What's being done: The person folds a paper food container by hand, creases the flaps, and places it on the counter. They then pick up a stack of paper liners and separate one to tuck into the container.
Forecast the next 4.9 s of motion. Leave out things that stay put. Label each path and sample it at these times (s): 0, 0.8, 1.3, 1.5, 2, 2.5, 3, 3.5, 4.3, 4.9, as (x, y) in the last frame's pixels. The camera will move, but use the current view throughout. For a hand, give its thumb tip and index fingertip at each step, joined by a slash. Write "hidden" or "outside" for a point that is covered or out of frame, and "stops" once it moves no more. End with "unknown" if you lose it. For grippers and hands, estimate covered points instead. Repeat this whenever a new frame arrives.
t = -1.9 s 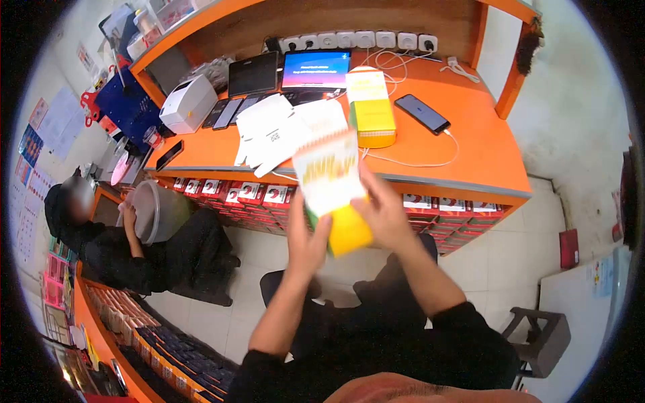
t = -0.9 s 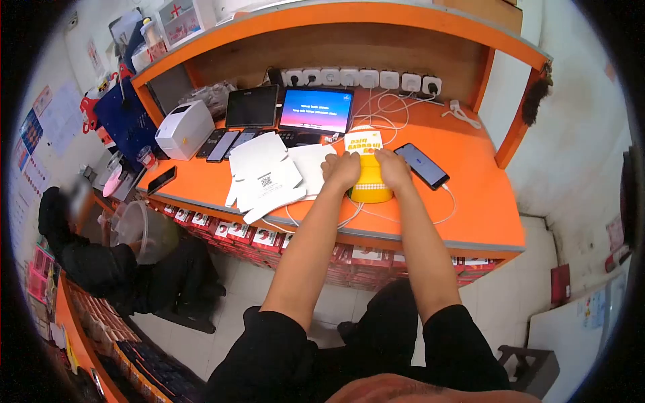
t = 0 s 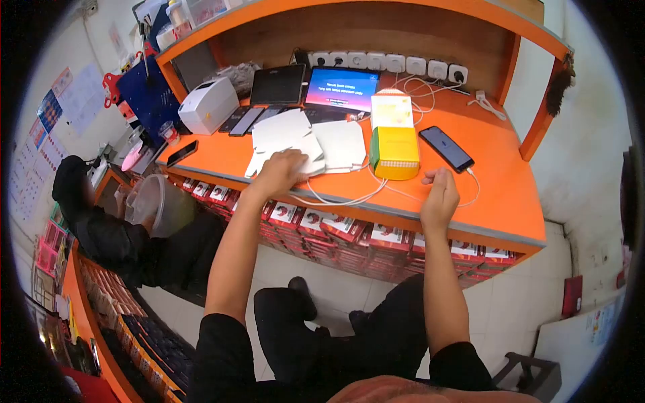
flat printed paper food box blank: (286, 144) (286, 145) (278, 139) (244, 128) (221, 233) (273, 296) (316, 310) (306, 307) (323, 316) (342, 319)
left hand: (305, 179)/(306, 157) (283, 153)/(280, 153) (279, 150)/(274, 158) (238, 136)/(235, 143) (207, 276)/(195, 272) (281, 334)/(277, 329) (339, 355)/(337, 348) (333, 338)/(328, 339) (345, 338)/(347, 338) (357, 339)/(359, 338)
right hand: (441, 171)/(430, 177) (427, 170)/(418, 180) (425, 170)/(417, 182) (424, 170)/(416, 183) (419, 170)/(417, 186) (370, 262)/(366, 261) (338, 330)/(333, 328) (342, 334)/(341, 329) (351, 340)/(355, 338) (363, 347)/(365, 344)

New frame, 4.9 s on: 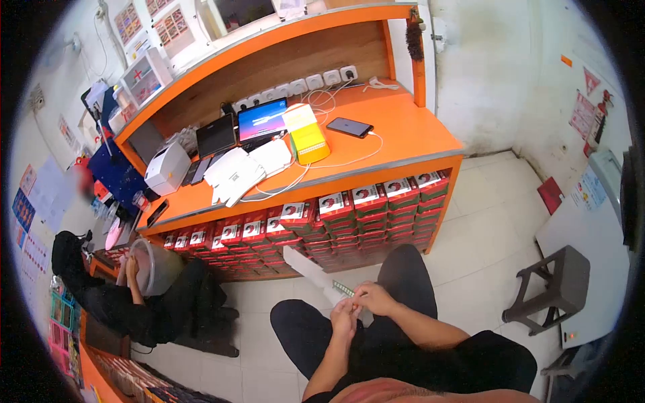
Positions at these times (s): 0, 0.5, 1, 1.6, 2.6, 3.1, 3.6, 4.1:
flat printed paper food box blank: (326, 285) (319, 284) (331, 283) (339, 270) (328, 272) (337, 301) (335, 302) (333, 295)
left hand: (349, 300)/(351, 299) (337, 303)/(336, 300) (351, 298)/(352, 298) (346, 305)/(345, 296) (342, 285)/(339, 284) (341, 289)/(343, 289) (339, 291)/(342, 293) (343, 284)/(343, 284)
right hand: (354, 300)/(356, 298) (340, 303)/(343, 301) (354, 299)/(359, 297) (349, 277)/(359, 263) (347, 268)/(345, 266) (343, 284)/(341, 282) (342, 286)/(343, 288) (346, 277)/(345, 278)

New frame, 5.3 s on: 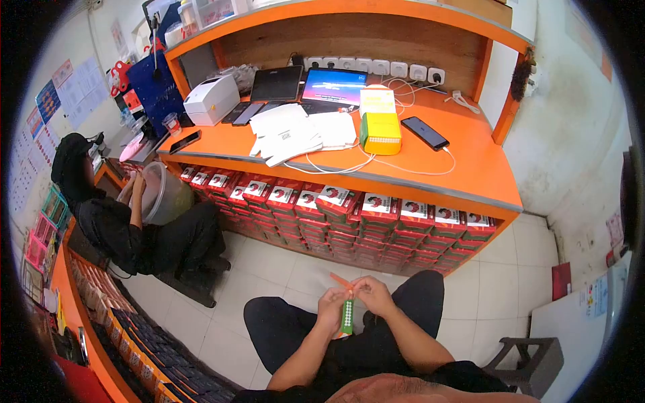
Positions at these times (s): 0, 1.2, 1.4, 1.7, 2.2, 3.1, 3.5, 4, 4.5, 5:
flat printed paper food box blank: (345, 303) (347, 300) (351, 304) (352, 301) (355, 301) (354, 302) (361, 302) (344, 313) (315, 302) (323, 289)
left hand: (348, 293)/(346, 290) (354, 287)/(353, 277) (347, 279)/(346, 275) (355, 277)/(355, 274) (351, 275)/(353, 278) (353, 271)/(352, 272) (356, 276)/(357, 279) (341, 290)/(338, 287) (334, 293)/(331, 288) (343, 306)/(340, 300)
right hand: (354, 290)/(354, 288) (360, 290)/(356, 269) (361, 287)/(355, 271) (365, 278)/(366, 271) (361, 279)/(361, 274) (366, 275)/(365, 275) (373, 275)/(370, 273) (352, 294)/(352, 288) (344, 300)/(347, 295) (351, 305)/(360, 288)

